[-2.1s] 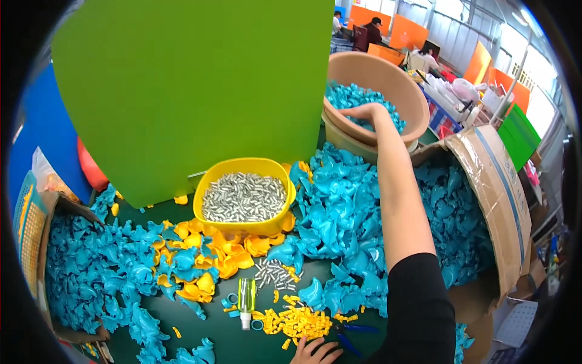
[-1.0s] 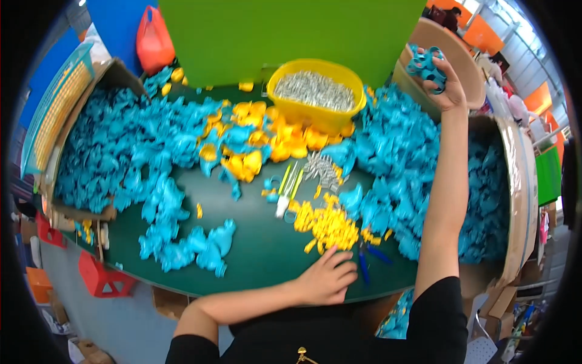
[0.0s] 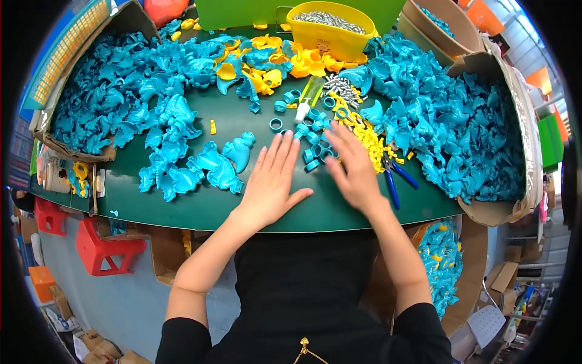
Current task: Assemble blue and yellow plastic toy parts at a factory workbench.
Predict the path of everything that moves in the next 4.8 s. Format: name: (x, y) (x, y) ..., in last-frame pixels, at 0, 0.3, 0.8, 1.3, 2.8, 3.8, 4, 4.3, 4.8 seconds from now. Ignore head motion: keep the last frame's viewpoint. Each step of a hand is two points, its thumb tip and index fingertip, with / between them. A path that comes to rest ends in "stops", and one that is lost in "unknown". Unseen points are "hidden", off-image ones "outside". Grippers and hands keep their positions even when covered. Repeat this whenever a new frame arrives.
handful of blue plastic rings: (312, 138) (310, 136) (312, 146) (311, 148) (303, 154) (303, 160) (303, 159) (304, 155) (309, 157)
left hand: (308, 191)/(291, 138) (299, 208)/(284, 165) (287, 183)/(284, 161) (275, 156)/(279, 145) (279, 174)/(286, 153) (284, 157)/(280, 149) (285, 158)/(281, 151) (276, 139)/(277, 129) (280, 143)/(285, 133)
right hand: (328, 161)/(327, 132) (315, 185)/(313, 154) (330, 183)/(328, 174) (332, 178)/(326, 169) (317, 147)/(314, 138) (311, 132)/(314, 124) (313, 134)/(315, 129) (319, 164)/(316, 155) (341, 143)/(341, 135)

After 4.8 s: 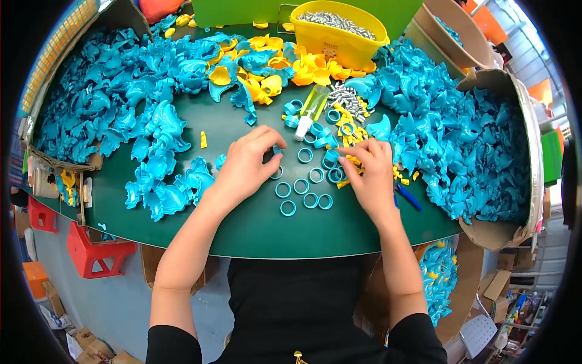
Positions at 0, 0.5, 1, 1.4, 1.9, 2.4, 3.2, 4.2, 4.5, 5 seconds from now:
handful of blue plastic rings: (307, 177) (318, 178) (323, 186) (326, 182) (321, 179) (321, 179) (303, 183) (307, 165) stops
blue toy shell half: (221, 162) (221, 162) (221, 162) (221, 162) (221, 162) (221, 162) (221, 162) (276, 211) (288, 231) (291, 237)
curved yellow belly piece: hidden hidden hidden hidden hidden hidden hidden (271, 86) (278, 89) (296, 84)
left hand: (276, 159)/(281, 149) (303, 172)/(309, 162) (313, 173)/(318, 166) (317, 182)/(322, 175) (308, 188)/(316, 180) (295, 194)/(316, 182) (299, 214)/(286, 155) (277, 218)/(277, 190) (287, 243)/(287, 232) (283, 250)/(291, 236)
right hand: (343, 161)/(343, 152) (353, 191)/(357, 166) (338, 203)/(342, 199) (348, 179)/(346, 171) (351, 186)/(346, 178) (358, 193)/(358, 182) (319, 208)/(318, 175) (277, 91)/(273, 79) (275, 96)/(278, 80) (289, 89)/(289, 76)

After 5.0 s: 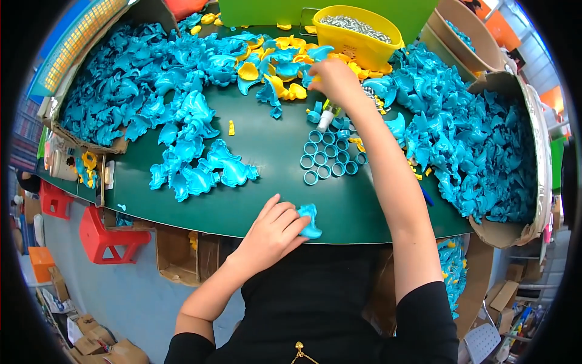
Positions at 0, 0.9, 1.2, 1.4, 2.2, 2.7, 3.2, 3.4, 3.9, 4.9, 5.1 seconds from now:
blue toy shell half: (307, 222) (316, 218) (323, 218) (319, 216) (320, 216) (327, 215) (322, 226) (320, 226) (316, 228) (328, 220) (328, 217)
curved yellow belly piece: (316, 82) (349, 210) (338, 209) (331, 211) (325, 208) (330, 206) (325, 215) (324, 216) (319, 217) (323, 206) (323, 203)
small metal spring: hidden hidden hidden hidden hidden hidden (338, 227) (338, 225) (334, 225) (341, 208) (340, 205)
left hand: (299, 235)/(308, 222) (306, 235)/(315, 225) (318, 232)/(324, 225) (318, 233)/(325, 225) (317, 231)/(324, 223) (318, 226)/(327, 219) (314, 233)/(318, 228) (313, 232)/(317, 228) (310, 232)/(315, 226) (315, 227)/(320, 219) (315, 224)/(320, 216)
right hand: (310, 87)/(309, 75) (350, 207)/(354, 199) (340, 210)/(342, 201) (333, 211)/(336, 206) (335, 217)/(334, 200) (371, 136)/(376, 138) (341, 228)/(339, 229) (339, 226)/(337, 227) (332, 227)/(332, 231) (379, 101)/(381, 98) (371, 98)/(374, 97)

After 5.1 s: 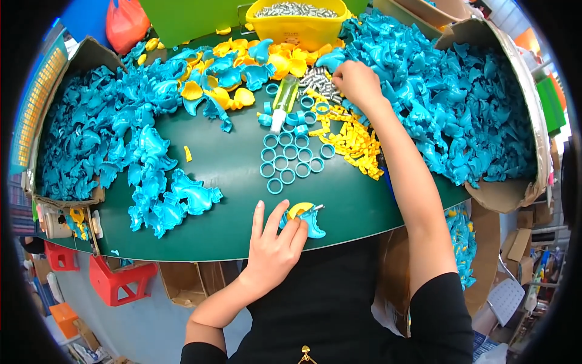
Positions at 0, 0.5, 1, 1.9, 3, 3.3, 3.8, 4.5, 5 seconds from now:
blue toy shell half: (308, 222) (311, 224) (313, 228) (315, 223) (314, 215) (316, 216) (319, 222) (324, 255) (323, 234)
curved yellow belly piece: (300, 209) (302, 213) (308, 217) (310, 215) (317, 203) (320, 203) (318, 207) (326, 241) (308, 227)
small metal spring: (319, 207) (319, 208) (322, 205) (316, 197) (335, 199) (337, 205) (342, 216) (348, 233) (322, 206)
small yellow ridged strip: hidden hidden (349, 189) (319, 209) (332, 211) (332, 217) (332, 227) (341, 257) (332, 222)
blue toy shell half: hidden hidden hidden hidden (391, 134) (391, 134) (391, 134) (391, 134) (388, 120)
left hand: (296, 232)/(300, 224) (311, 242)/(310, 233) (315, 247)/(322, 228) (316, 230)/(309, 197) (306, 246)/(320, 234) (302, 238)/(315, 223) (307, 240)/(316, 233) (285, 215)/(324, 223) (291, 210)/(333, 209)
right hand: (335, 81)/(337, 79) (360, 161)/(362, 157) (348, 192)/(352, 182) (324, 224)/(323, 214) (331, 216)/(334, 205) (327, 217)/(332, 207) (328, 209)/(325, 200) (330, 236)/(322, 206) (377, 135)/(376, 113)

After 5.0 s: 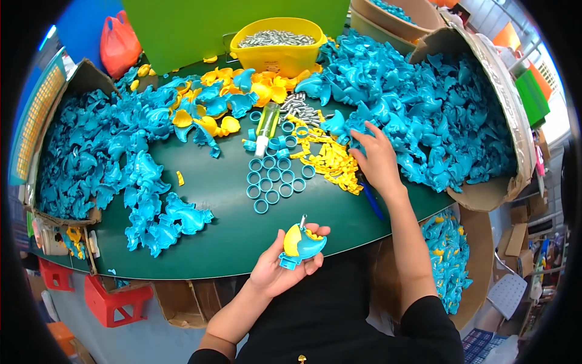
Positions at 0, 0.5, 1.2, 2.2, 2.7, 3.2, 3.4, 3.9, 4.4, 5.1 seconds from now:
blue toy shell half: (306, 247) (278, 231) (282, 243) (289, 258) (295, 259) (289, 238) (289, 245) (291, 244) (289, 237) (311, 173)
curved yellow belly piece: (292, 241) (273, 237) (289, 261) (275, 264) (280, 265) (292, 254) (297, 264) (294, 253) (290, 242) hidden
small metal spring: (303, 221) (262, 217) (279, 255) (266, 240) (277, 237) (272, 246) (286, 260) (296, 256) (264, 237) hidden
small yellow ridged strip: (314, 235) (275, 216) (282, 237) (285, 239) (294, 241) (279, 230) (290, 239) (294, 236) (304, 203) (316, 163)
blue toy shell half: (361, 136) (319, 225) (300, 240) (318, 224) (318, 224) (326, 220) (310, 241) (306, 242) (298, 252) (312, 176)
left hand: (275, 227)/(314, 223) (255, 233)/(274, 205) (285, 266)/(275, 213) (257, 255)/(295, 227) (253, 251)/(309, 232) (279, 257)/(279, 209) (292, 271)/(283, 214) (297, 271)/(288, 210) (279, 257)/(277, 219) (307, 266)/(305, 239)
right hand: (352, 152)/(349, 131) (321, 213)/(312, 200) (296, 257)/(297, 223) (297, 236)/(290, 228) (307, 241)/(303, 234) (319, 236)/(326, 204) (301, 265)/(305, 222) (300, 267)/(300, 222) (297, 261)/(304, 229) (308, 190)/(312, 157)

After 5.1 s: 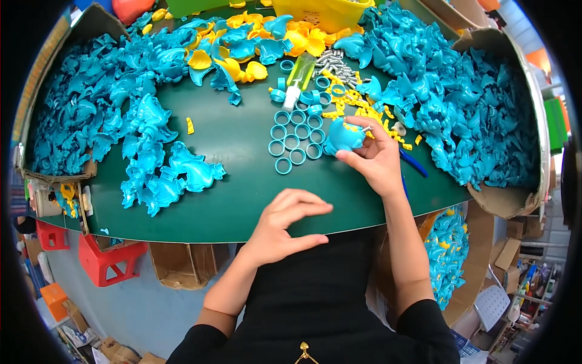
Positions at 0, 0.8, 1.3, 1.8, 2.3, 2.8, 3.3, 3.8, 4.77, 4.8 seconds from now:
blue toy shell half: (344, 137) (453, 214) hidden hidden hidden hidden hidden hidden hidden hidden
blue toy shell half: (344, 140) (453, 216) hidden hidden hidden hidden hidden hidden hidden hidden
blue toy shell half: (226, 85) (219, 87) (301, 176) (314, 204) (312, 213) (310, 212) (316, 207) (324, 204) (308, 204) (308, 206)
small metal spring: hidden hidden hidden hidden (328, 206) (326, 203) (326, 193) (323, 184) (323, 188) (324, 190)
small yellow ridged strip: hidden hidden hidden hidden hidden hidden hidden (347, 227) (320, 205) (320, 208)
left hand: (325, 240)/(327, 209) (226, 103)/(204, 111) (279, 192)/(279, 188) (310, 220)/(312, 211) (310, 232)/(307, 227) (307, 231)/(302, 228) (311, 227)/(313, 219) (316, 221)/(319, 207) (301, 221)/(305, 212) (298, 221)/(302, 212)
right hand: (338, 156)/(346, 120) (441, 224)/(460, 200) (359, 85)/(363, 84) (356, 133)/(358, 127) (333, 203)/(328, 208) (327, 198)/(328, 210) (356, 162)/(362, 148) (349, 235)/(352, 224) (304, 110)/(294, 97) (289, 82)/(276, 71)

